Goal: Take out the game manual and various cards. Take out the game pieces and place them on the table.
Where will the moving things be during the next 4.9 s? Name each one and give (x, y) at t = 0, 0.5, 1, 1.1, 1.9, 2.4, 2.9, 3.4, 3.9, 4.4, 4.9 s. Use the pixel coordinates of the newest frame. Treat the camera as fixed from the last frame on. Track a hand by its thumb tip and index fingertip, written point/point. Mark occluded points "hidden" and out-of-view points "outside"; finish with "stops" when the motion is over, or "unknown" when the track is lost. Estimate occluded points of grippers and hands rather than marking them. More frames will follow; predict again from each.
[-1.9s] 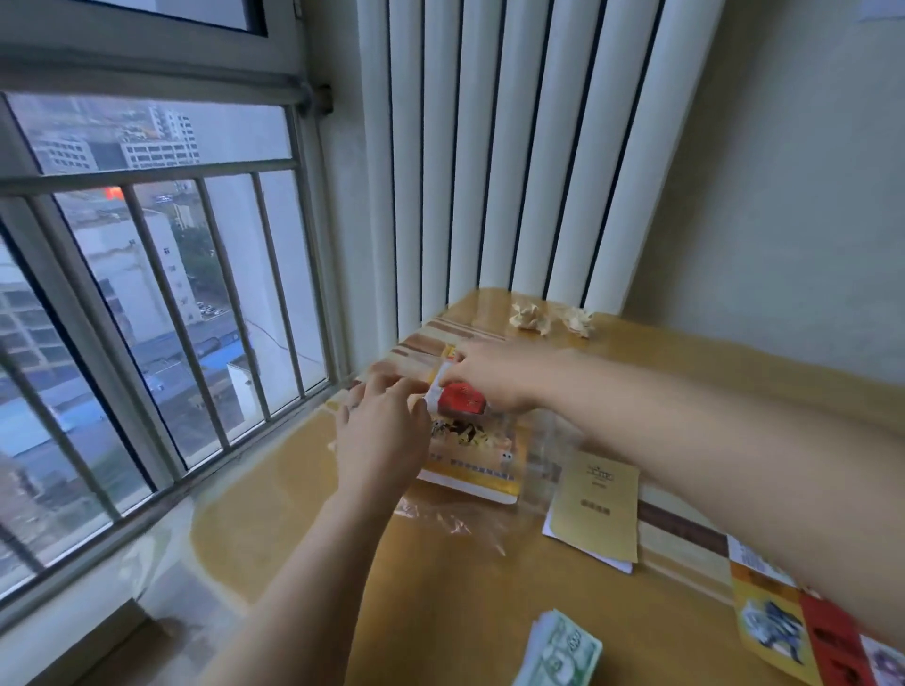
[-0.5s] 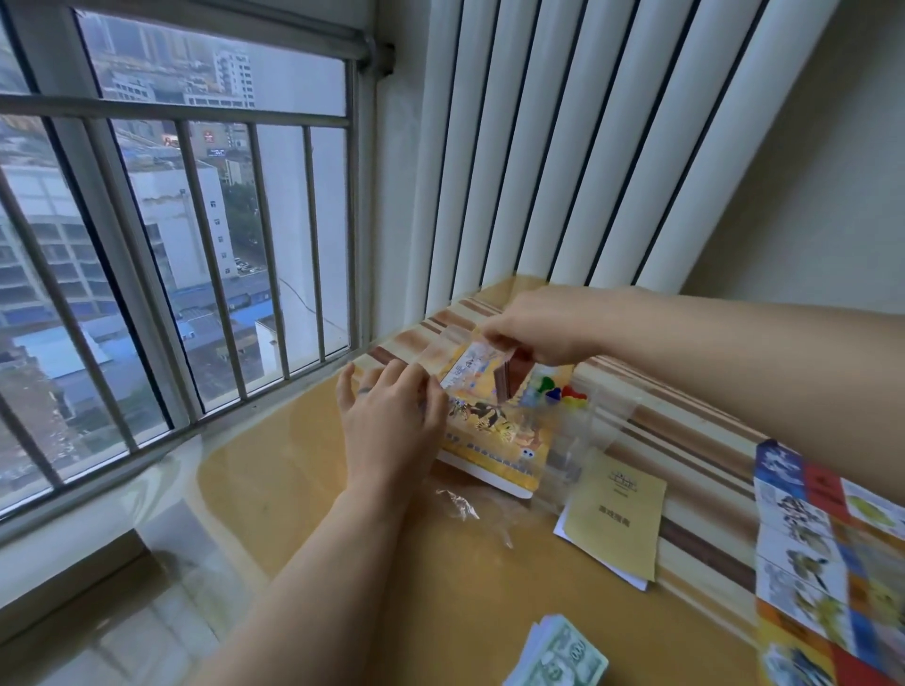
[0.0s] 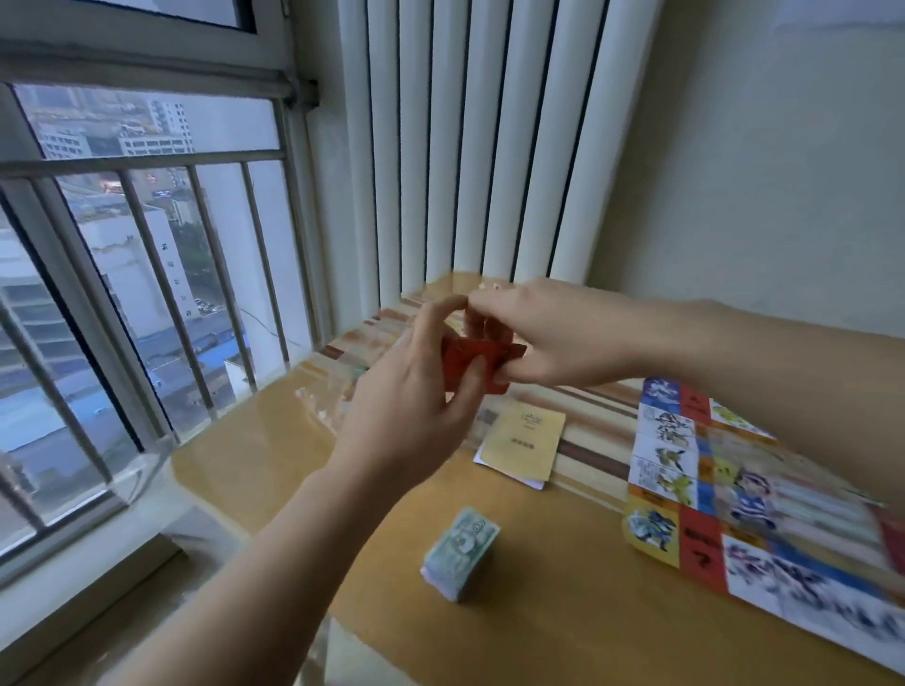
red card deck: (478, 364) (532, 471) (527, 581) (523, 586) (545, 599) stops
bunch of colorful star tokens: hidden hidden hidden hidden hidden (363, 377) (368, 376) (364, 377) (361, 375) (362, 361) (311, 357)
left hand: (494, 354)/(477, 303) (539, 444)/(521, 452) (477, 478)/(450, 476) (453, 498)/(435, 489) (364, 387)/(364, 386) (343, 368)/(343, 349) (371, 387)/(357, 357) (363, 393)/(355, 358) (366, 392)/(359, 357) (358, 388)/(354, 354) (307, 330)/(341, 307)
right hand: (480, 376)/(469, 340) (514, 539)/(524, 397) (501, 653)/(528, 539) (495, 655)/(521, 552) (439, 418)/(454, 399) (374, 340)/(378, 351) (364, 351)/(375, 371) (359, 371)/(365, 378) (362, 378)/(357, 379) (362, 369)/(356, 363) (304, 362)/(292, 344)

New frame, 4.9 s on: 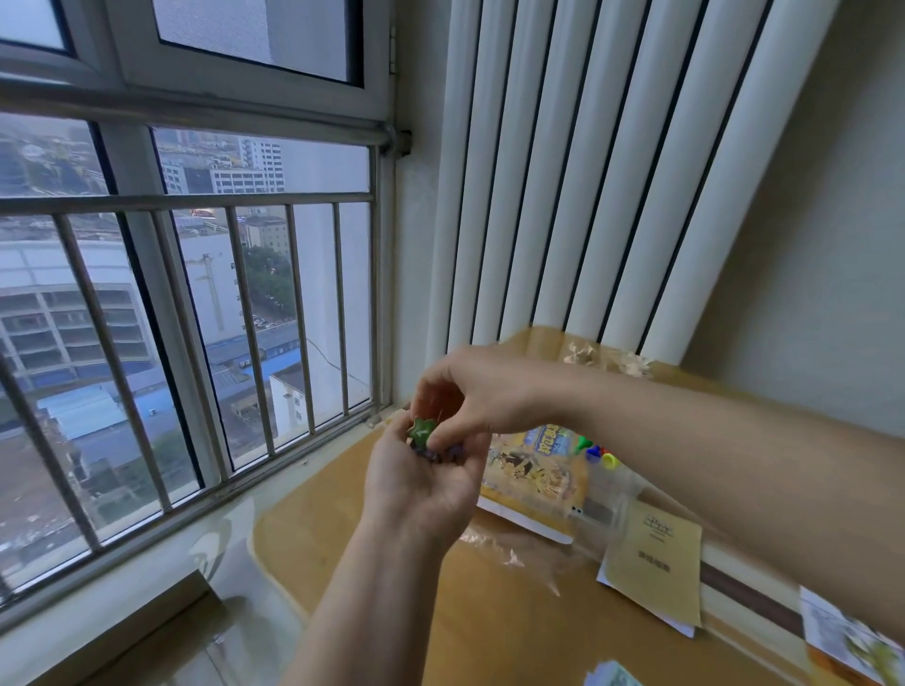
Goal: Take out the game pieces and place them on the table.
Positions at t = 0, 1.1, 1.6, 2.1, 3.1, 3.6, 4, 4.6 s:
bunch of colorful star tokens: (431, 440) (438, 504) (427, 499) (453, 509) (476, 497) (652, 659) outside hidden
left hand: (423, 403)/(464, 381) (434, 466)/(444, 454) (420, 457)/(436, 446) (435, 469)/(458, 459) (460, 456)/(489, 442) (595, 519)/(682, 554) (745, 620)/outside outside
right hand: (422, 445)/(408, 420) (465, 425)/(460, 418) (441, 415)/(442, 408) (467, 459)/(458, 455) (478, 384)/(463, 387) (640, 606)/(601, 541) outside outside

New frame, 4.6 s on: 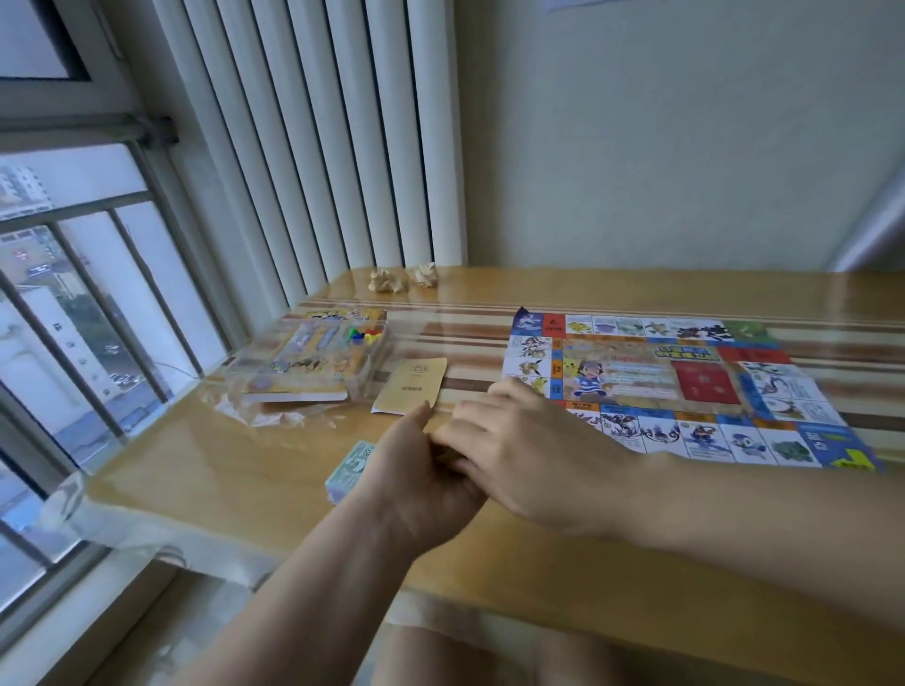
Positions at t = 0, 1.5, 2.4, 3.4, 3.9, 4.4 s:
left hand: (434, 398)/(505, 418) (446, 435)/(460, 424) (318, 341)/(324, 328) (320, 349)/(329, 336) (350, 370)/(340, 382) (334, 355)/(334, 366)
right hand: (459, 454)/(447, 447) (491, 543)/(446, 493) (352, 313)/(340, 316) (338, 329)/(359, 340) (338, 319)/(366, 332) (318, 333)/(354, 336)

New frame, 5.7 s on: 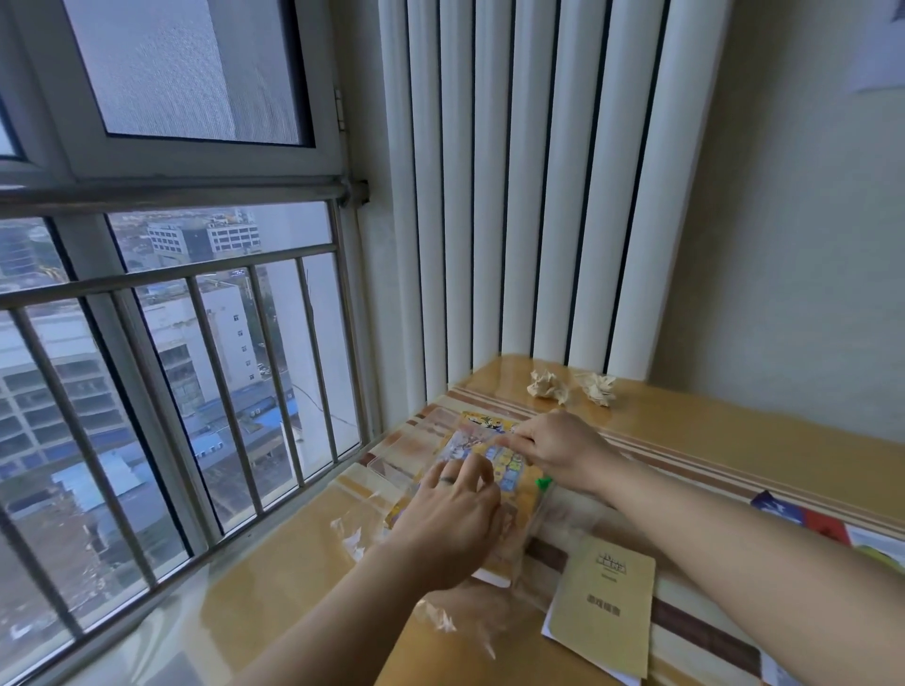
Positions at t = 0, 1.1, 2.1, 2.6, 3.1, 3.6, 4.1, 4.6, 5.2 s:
bunch of colored plastic pawns: (543, 481) (617, 442) outside outside outside hidden hidden hidden hidden
left hand: (515, 498)/(499, 490) (516, 458)/(502, 485) outside outside outside outside outside outside outside/(465, 660)
right hand: (489, 434)/(539, 457) (586, 361)/(612, 433) unknown

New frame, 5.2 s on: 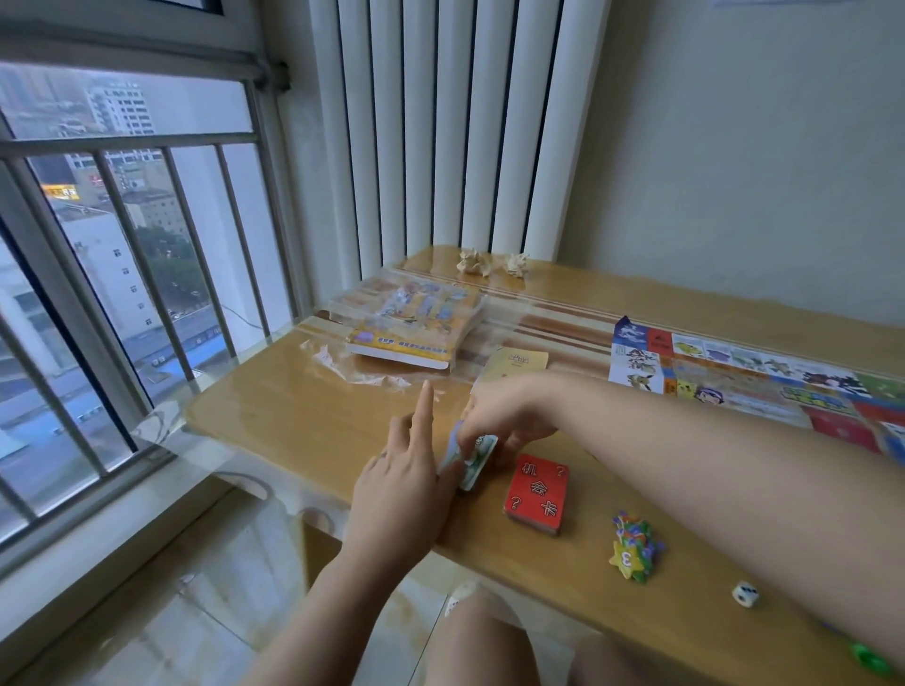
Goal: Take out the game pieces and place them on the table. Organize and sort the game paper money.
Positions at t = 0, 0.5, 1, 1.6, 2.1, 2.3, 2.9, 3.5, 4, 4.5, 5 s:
stack of play money: (471, 455) (531, 373) outside outside outside outside outside outside outside outside outside
left hand: (464, 444)/(421, 368) (492, 336)/(541, 356) outside outside outside outside outside outside outside outside outside
right hand: (466, 457)/(459, 441) (526, 369)/(511, 346) outside outside outside outside outside outside outside outside outside

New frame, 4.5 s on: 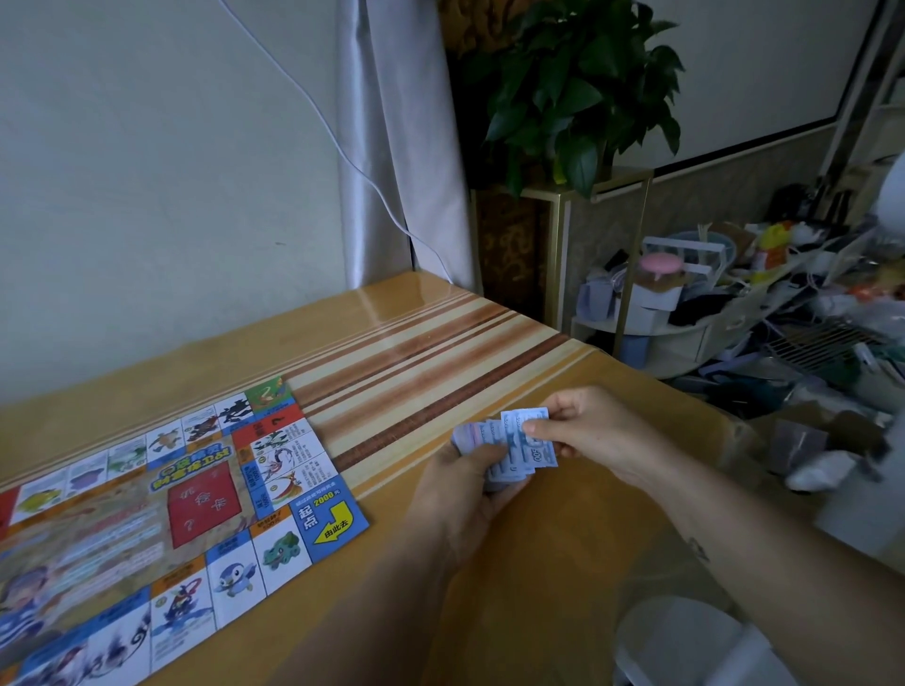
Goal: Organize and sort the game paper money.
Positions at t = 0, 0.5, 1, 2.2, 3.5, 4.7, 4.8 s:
stack of play money: (486, 451) (480, 450) (467, 446) (488, 428) (463, 449) (502, 475) (517, 475)
small bunch of blue play banknotes: (529, 437) (526, 439) (548, 413) (542, 425) hidden (578, 415) (578, 415)
green play banknote: hidden hidden hidden hidden (524, 421) (535, 442) (535, 442)
pink play banknote: hidden hidden hidden hidden (476, 449) (567, 499) (567, 499)
left hand: (508, 443)/(510, 426) (501, 446)/(501, 433) (498, 435)/(489, 428) (529, 431)/(526, 428) (482, 442)/(485, 427) (531, 479)/(527, 454) (548, 477)/(545, 454)
right hand: (521, 427)/(524, 426) (519, 435)/(507, 422) (547, 403)/(536, 383) (537, 411)/(526, 389) (526, 409)/(522, 390) (548, 440)/(560, 447) (530, 445)/(542, 450)

